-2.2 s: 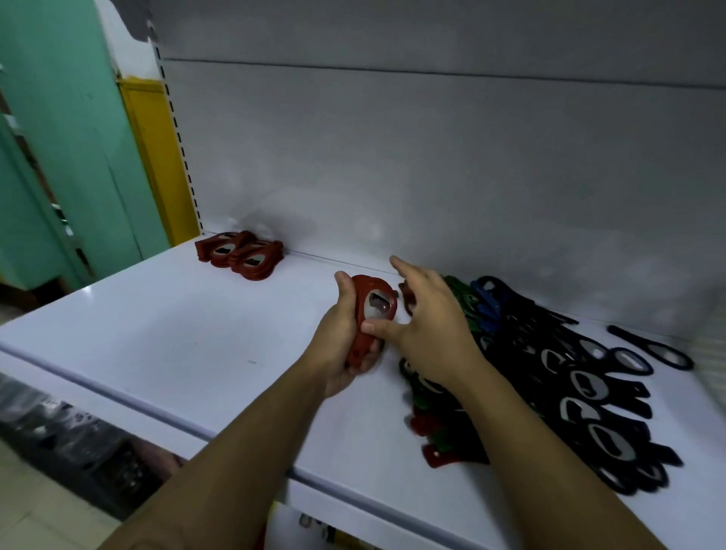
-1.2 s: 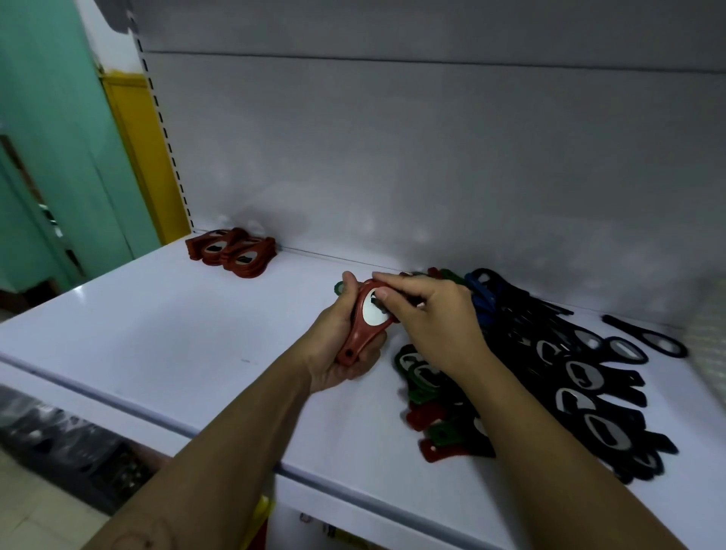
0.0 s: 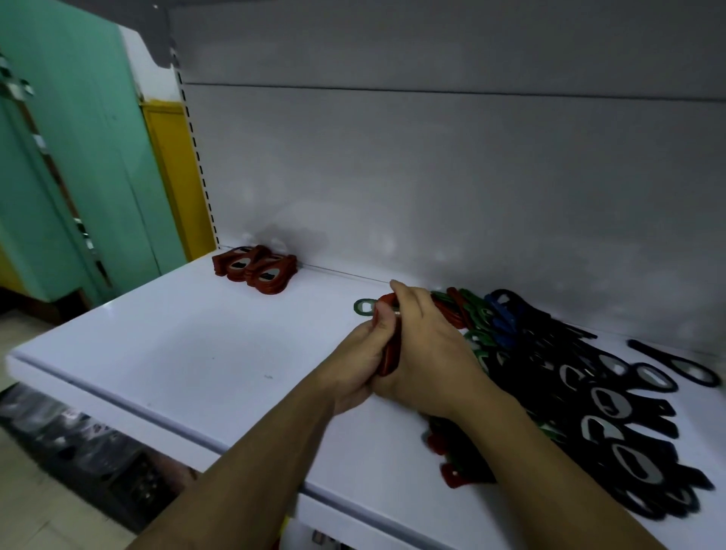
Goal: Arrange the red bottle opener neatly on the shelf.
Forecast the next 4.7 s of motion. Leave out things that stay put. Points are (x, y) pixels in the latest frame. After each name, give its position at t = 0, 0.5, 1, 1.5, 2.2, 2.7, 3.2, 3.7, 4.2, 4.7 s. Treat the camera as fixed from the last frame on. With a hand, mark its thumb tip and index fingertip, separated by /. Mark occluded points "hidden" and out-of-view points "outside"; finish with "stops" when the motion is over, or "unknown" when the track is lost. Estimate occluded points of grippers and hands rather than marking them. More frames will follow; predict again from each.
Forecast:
stack of red bottle openers: (389, 335) (382, 328) (382, 331) (372, 337) (379, 333) (366, 322) (310, 285) (314, 283) (299, 283) (300, 283)
left hand: (388, 297)/(423, 313) (358, 286)/(414, 335) (374, 288)/(405, 342) (386, 299)/(398, 358) (404, 309)/(391, 347) (365, 343)/(342, 337) (305, 306)/(301, 311) (291, 296)/(278, 257) (270, 295)/(277, 258) (267, 300)/(276, 265)
right hand: (367, 374)/(390, 272) (350, 358)/(387, 271) (400, 305)/(388, 306) (388, 318)/(377, 309) (398, 306)/(391, 309) (374, 305)/(372, 313) (290, 285)/(295, 293) (298, 279)/(310, 286) (290, 278)/(294, 276) (293, 268)/(294, 273)

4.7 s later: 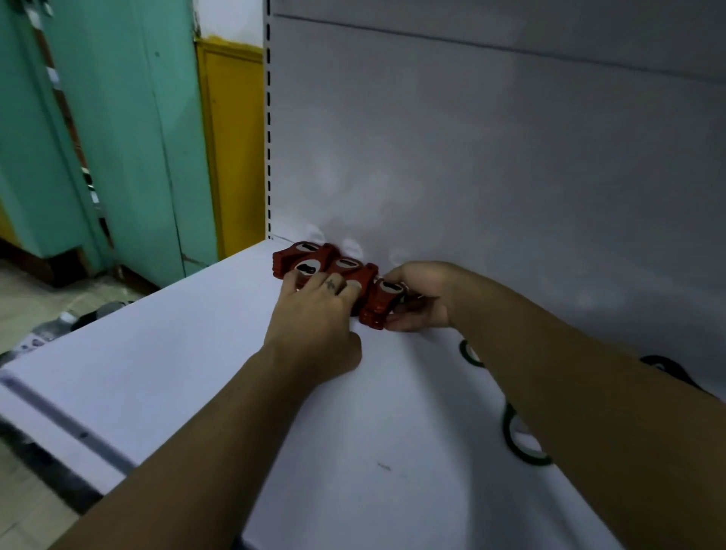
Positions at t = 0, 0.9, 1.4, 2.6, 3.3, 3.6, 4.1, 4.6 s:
stack of red bottle openers: hidden hidden (597, 361) (597, 361) (600, 380) (598, 374) (621, 380) (642, 403)
left hand: (352, 326)/(364, 279) (381, 323)/(388, 272) (575, 417)/(577, 357) (551, 388)/(588, 351) (589, 404)/(597, 371) (600, 399)/(593, 361) (595, 375)/(596, 362) (626, 403)/(610, 398)
right hand: (384, 285)/(382, 291) (423, 268)/(422, 269) (671, 403)/(639, 362) (645, 424)/(625, 388) (649, 426)/(625, 401) (652, 428)/(627, 398) (654, 428)/(642, 372) (700, 424)/outside

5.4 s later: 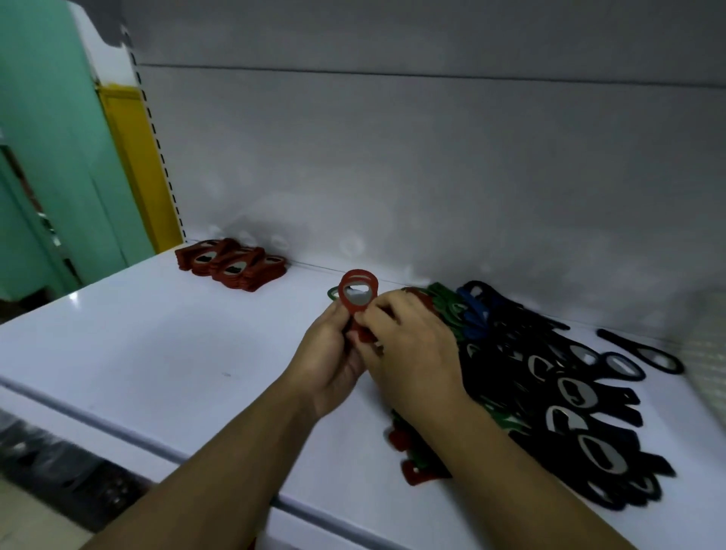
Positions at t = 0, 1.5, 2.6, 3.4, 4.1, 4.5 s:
stack of red bottle openers: (360, 303) (390, 327) (362, 316) (331, 300) (316, 295) (318, 303)
red bottle opener: (398, 318) (398, 318) (398, 318) (398, 318) (351, 265) hidden
left hand: (359, 296)/(382, 300) (374, 300)/(391, 346) (338, 341)/(322, 338) (347, 304)/(334, 288) (314, 293)/(321, 294) (316, 281)/(338, 293)
right hand: (355, 339)/(365, 325) (415, 311)/(406, 293) (380, 310)/(376, 307) (408, 292)/(414, 297) (350, 265)/(347, 269) (331, 323)/(313, 304)

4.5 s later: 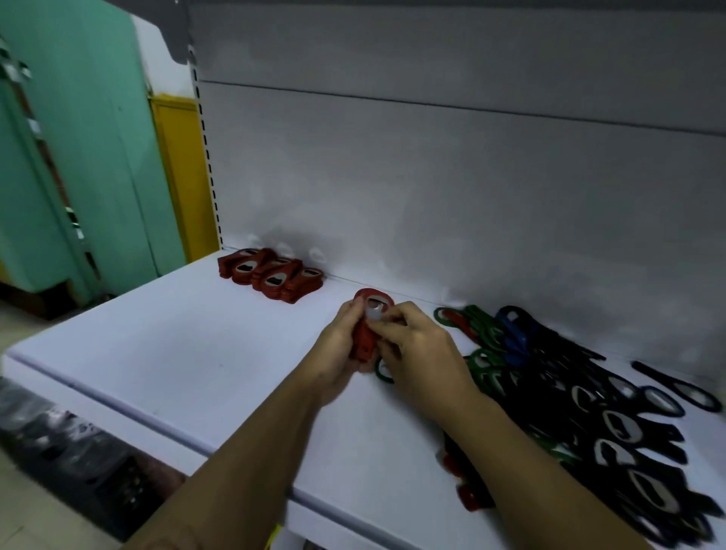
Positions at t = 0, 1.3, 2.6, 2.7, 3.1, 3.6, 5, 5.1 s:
stack of red bottle openers: (369, 321) (388, 329) (384, 321) (384, 319) (402, 334) (391, 342) (402, 338) (401, 342)
red bottle opener: (462, 323) (432, 340) (397, 322) (396, 322) hidden hidden hidden hidden
left hand: (368, 299)/(386, 311) (384, 322)/(393, 324) (375, 299)/(391, 328) (376, 299)/(396, 331) (406, 325)/(415, 335) (371, 298)/(403, 333) (383, 291)/(385, 359) (387, 297)/(382, 365)
right hand: (381, 342)/(364, 322) (432, 337)/(427, 330) (407, 320)/(405, 295) (405, 317)/(402, 296) (408, 320)/(400, 298) (402, 323)/(399, 292) (400, 321)/(395, 306) (400, 315)/(391, 320)

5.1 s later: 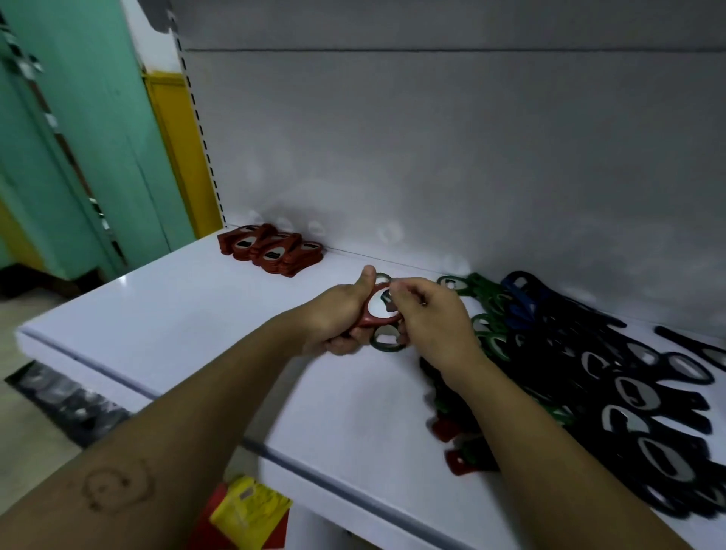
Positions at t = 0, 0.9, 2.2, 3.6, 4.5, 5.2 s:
stack of red bottle openers: (380, 306) (343, 284) (315, 270) stops
red bottle opener: (446, 429) (446, 429) (446, 429) (446, 429) (436, 399) (432, 375)
green bottle opener: (492, 454) (492, 454) (492, 454) (492, 454) (488, 436) (482, 333)
left hand: (377, 264)/(370, 333) (336, 263)/(346, 271) (278, 281)/(287, 244) (460, 464)/(427, 401) (459, 401)/(435, 374) (412, 370)/(405, 349)
right hand: (391, 283)/(380, 288) (363, 290)/(349, 303) (320, 263)/(329, 268) (464, 421)/(446, 383) (469, 459)/(453, 403) (477, 336)/(468, 327)

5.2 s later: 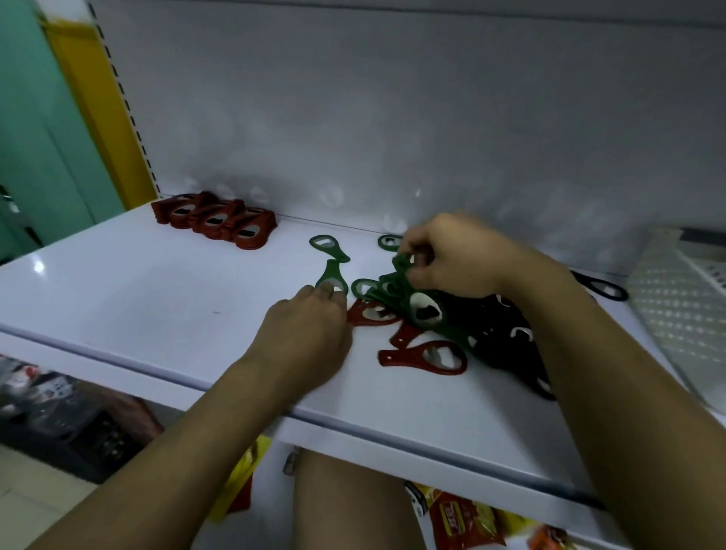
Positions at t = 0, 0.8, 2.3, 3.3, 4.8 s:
red bottle opener: (369, 313) (359, 300) (401, 316) (434, 348) (362, 284)
red bottle opener: (424, 357) (424, 357) (424, 357) (445, 361) hidden
left hand: (350, 309)/(345, 294) (344, 307)/(336, 292) (392, 333)/(377, 328) (458, 382)/(427, 327) (382, 301)/(364, 270)
right hand: (404, 273)/(397, 267) (400, 302)/(389, 258) (428, 328)/(428, 320) (416, 279)/(414, 290) (365, 278)/(359, 246)

